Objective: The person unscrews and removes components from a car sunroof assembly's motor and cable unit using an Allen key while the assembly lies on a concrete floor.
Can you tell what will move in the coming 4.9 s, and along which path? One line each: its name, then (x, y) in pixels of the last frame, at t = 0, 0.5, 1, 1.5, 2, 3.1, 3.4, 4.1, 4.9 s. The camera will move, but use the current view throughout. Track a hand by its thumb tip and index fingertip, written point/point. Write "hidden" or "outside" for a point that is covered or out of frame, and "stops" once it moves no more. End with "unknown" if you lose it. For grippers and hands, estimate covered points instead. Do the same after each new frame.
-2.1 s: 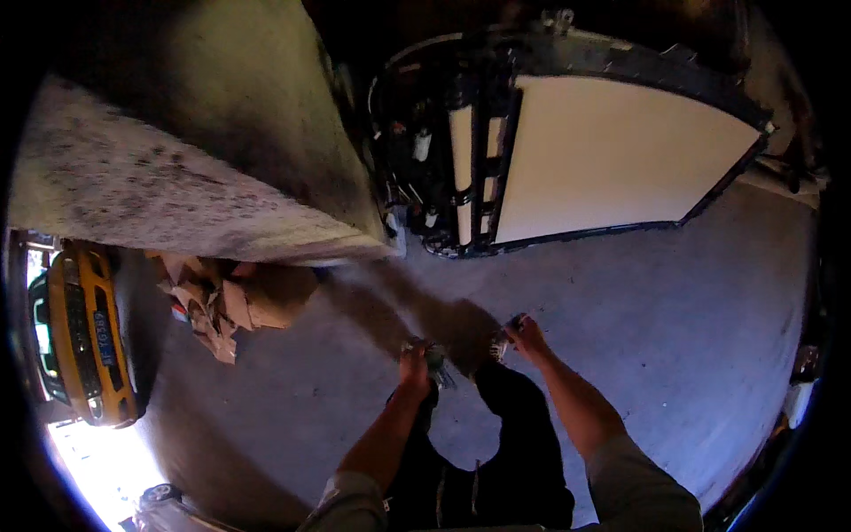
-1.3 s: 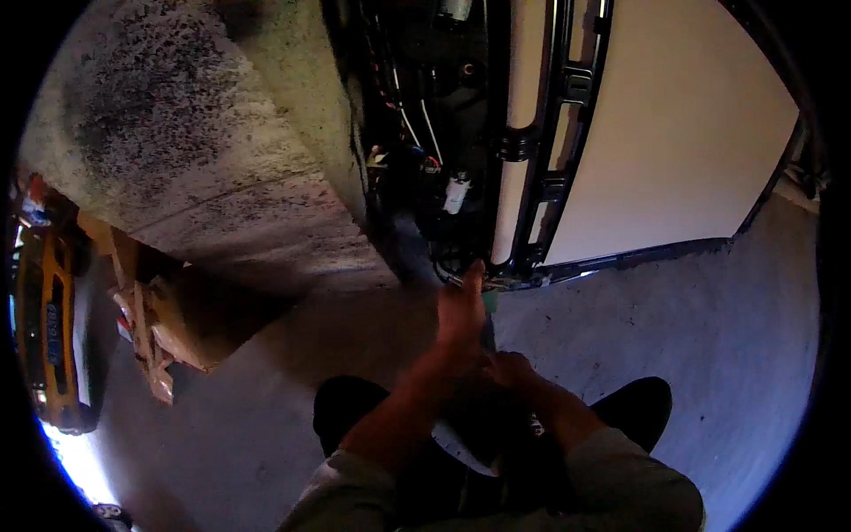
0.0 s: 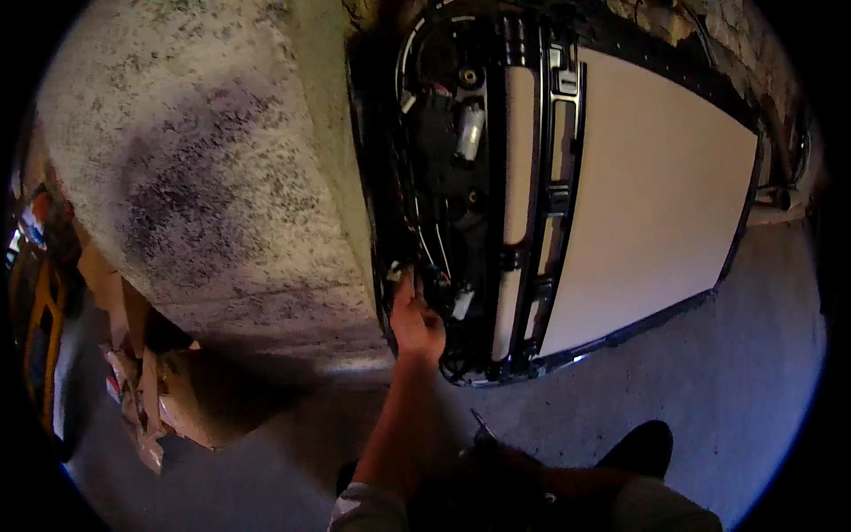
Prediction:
wiring harness with plug connector: (400, 278) (468, 317) (417, 312) (408, 312) (407, 309) (407, 310) (409, 307) (403, 295) (412, 305)
left hand: (407, 280)/(409, 264) (434, 311)/(439, 282) (408, 316)/(396, 293) (418, 316)/(409, 306) (448, 315)/(426, 296) (447, 310)/(427, 289) (450, 316)/(431, 294) (442, 327)/(432, 309) (422, 306)/(420, 299)
right hand: (476, 455)/(476, 442) (472, 473)/(477, 459) (467, 484)/(477, 468) (475, 482)/(480, 478) (446, 290)/(450, 260) (445, 281)/(443, 265) (461, 263)/(452, 253) (398, 322)/(413, 296) (484, 387)/(484, 363)

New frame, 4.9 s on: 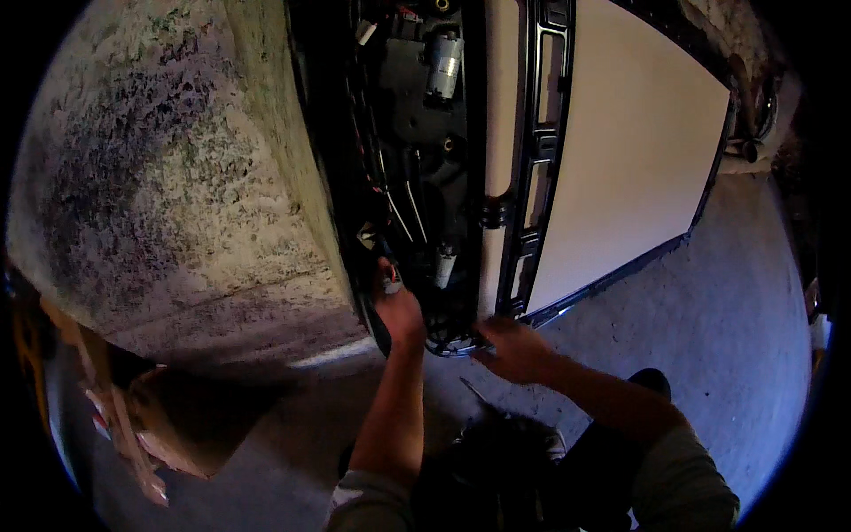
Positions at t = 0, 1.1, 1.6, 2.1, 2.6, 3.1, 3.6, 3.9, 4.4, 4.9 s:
Allen key set in green holder: (464, 436) (464, 436) (464, 436) (464, 436) (465, 439) (497, 382) (528, 331) (511, 327) (499, 328) (490, 347)
wiring harness with plug connector: (386, 270) (390, 252) (372, 254) (376, 244) (380, 249) (399, 267) stops
left hand: (395, 269)/(391, 260) (400, 262)/(401, 250) (397, 249)/(374, 241) (398, 243)/(391, 236) (410, 240)/(402, 235) (431, 281)/(415, 270) (523, 329)/(516, 322) (508, 329)/(509, 316) (496, 327)/(494, 314) (510, 331)/(506, 339)
right hand: (479, 353)/(475, 325) (452, 431)/(473, 426) (459, 451)/(470, 428) (463, 440)/(477, 425) (458, 465)/(462, 449) (479, 389)/(498, 374) (537, 344)/(537, 315) (517, 345)/(521, 316) (520, 337)/(531, 315) (509, 339)/(516, 330)

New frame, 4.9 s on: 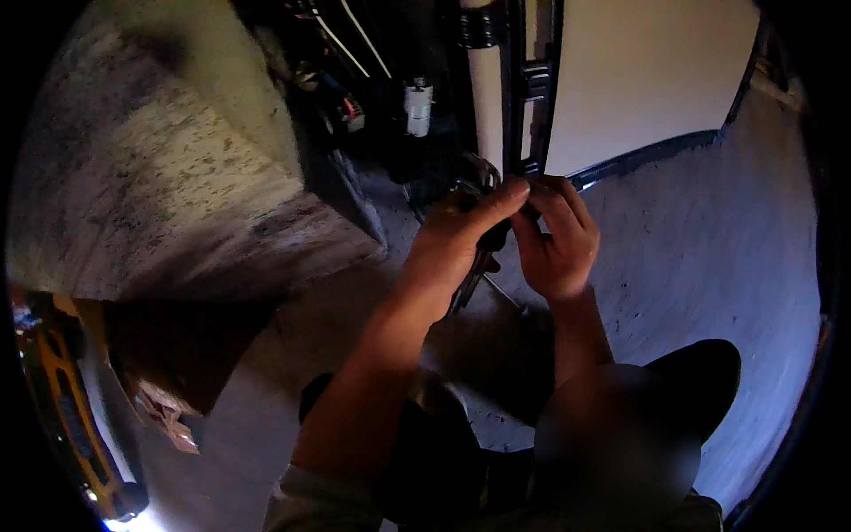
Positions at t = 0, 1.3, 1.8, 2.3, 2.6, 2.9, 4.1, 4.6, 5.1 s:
Allen key set in green holder: (487, 213) (460, 208) (488, 214) (467, 293) (475, 335) (467, 332) (430, 318) (421, 307) (431, 300)
silver Allen key: hidden (528, 183) (512, 213) (540, 203) (465, 193) (403, 188) (404, 126) (394, 123) (453, 144)
left hand: (513, 186)/(512, 203) (501, 225)/(482, 180) (480, 226)/(486, 180) (461, 308)/(457, 287) (485, 328)/(479, 314) (486, 331)/(478, 317) (482, 335)/(481, 315) (457, 323)/(458, 306) (422, 284)/(414, 262)
right hand: (515, 203)/(524, 186) (526, 209)/(544, 176) (529, 187)/(539, 179) (565, 169)/(563, 166) (427, 286)/(430, 282) (366, 306)/(380, 286) (348, 206)/(371, 199) (348, 212)/(363, 202) (440, 146)/(446, 160)

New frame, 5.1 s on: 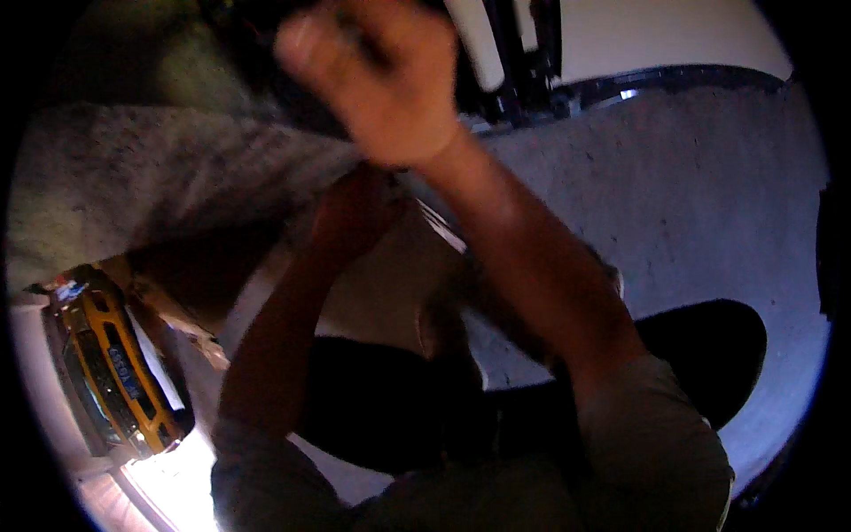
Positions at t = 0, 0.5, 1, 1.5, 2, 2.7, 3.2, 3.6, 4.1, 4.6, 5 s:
Allen key set in green holder: (428, 213) (481, 248) (452, 150) (447, 155) (439, 143) (378, 102) (354, 101) (371, 116) (465, 235) (436, 248) (441, 264)
silver Allen key: (374, 35) (457, 53) (544, 86) (520, 102) (456, 81) hidden hidden hidden hidden hidden hidden
silver Allen key: hidden hidden hidden hidden hidden hidden hidden (410, 104) (547, 35) (337, 81) (317, 70)
left hand: (399, 199)/(393, 174) (462, 244)/(470, 235) (469, 191)/(442, 149) (470, 192)/(442, 152) (466, 189)/(430, 159) (434, 139)/(405, 112) (411, 126)/(389, 108) (410, 137)/(375, 113) (453, 244)/(452, 225) (474, 255)/(475, 243) (292, 68)/(306, 52)
right hand: (292, 50)/(333, 60) (683, 53)/(657, 51) (702, 37)/(680, 88) (686, 3)/(669, 75) (457, 10)/(428, 35) (432, 109)/(403, 54) (411, 94)/(399, 65) (421, 99)/(428, 70) (561, 12)/(566, 12) (380, 124)/(361, 117) (346, 109)/(330, 98)

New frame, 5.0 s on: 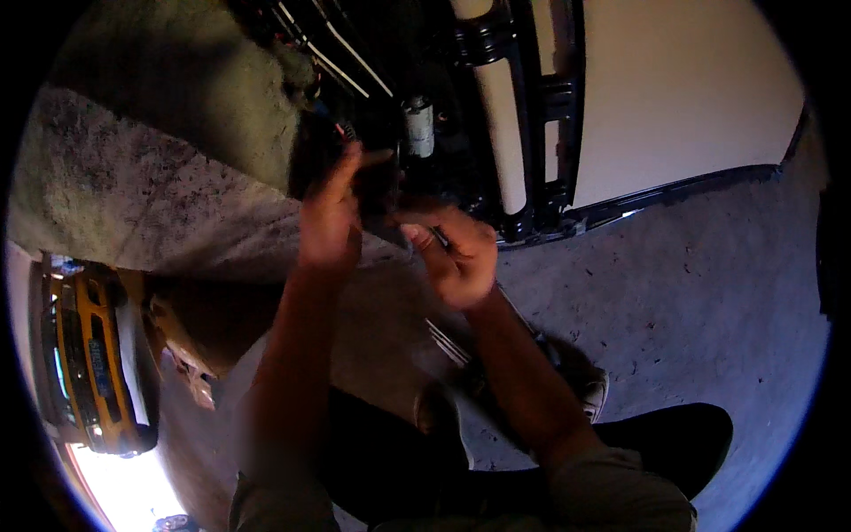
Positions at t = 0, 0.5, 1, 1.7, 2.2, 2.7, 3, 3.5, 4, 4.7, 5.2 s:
silver Allen key: (396, 190) (384, 193) (379, 186) (384, 184) (385, 184) (411, 175) (408, 184) (417, 184) (426, 184) (407, 189) (418, 183)
left hand: (374, 180)/(385, 166) (379, 163)/(388, 161) (375, 154)/(387, 154) (384, 152)/(392, 147) (380, 159)/(391, 157) (409, 145)/(416, 164) (407, 151)/(414, 168) (431, 145)/(433, 162) (420, 142)/(436, 142) (400, 159)/(415, 169) (402, 156)/(416, 160)
right hand: (413, 228)/(404, 218) (400, 235)/(391, 222) (389, 208)/(389, 207) (388, 203)/(385, 220) (378, 200)/(385, 229) (413, 183)/(440, 215) (408, 195)/(433, 220) (448, 188)/(477, 195) (419, 148)/(402, 199) (382, 221)/(402, 225) (408, 231)/(429, 211)

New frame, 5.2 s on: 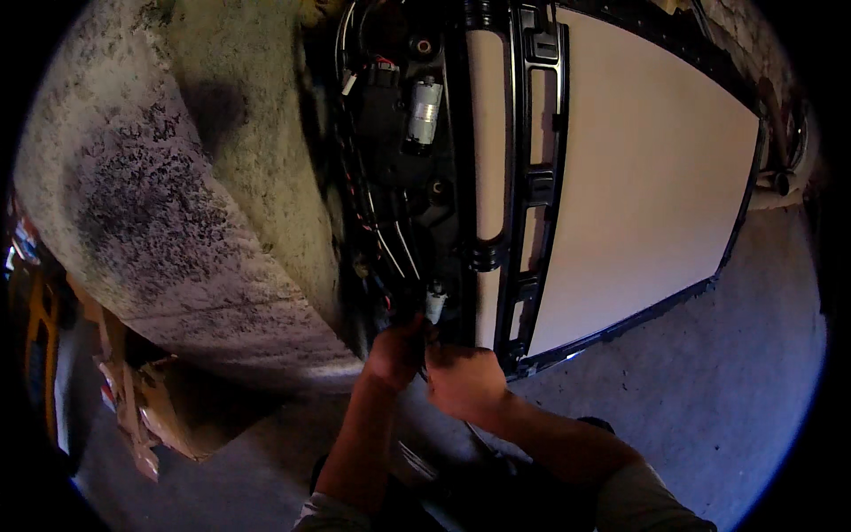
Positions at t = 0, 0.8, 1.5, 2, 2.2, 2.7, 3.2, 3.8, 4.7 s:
right hand: (423, 372)/(437, 360) (424, 349)/(425, 358) (425, 348)/(427, 353) (421, 356)/(428, 365) (429, 349)/(428, 366) (442, 341)/(425, 351) (432, 345)/(426, 353) (442, 349)/(438, 367) (452, 343)/(435, 349)

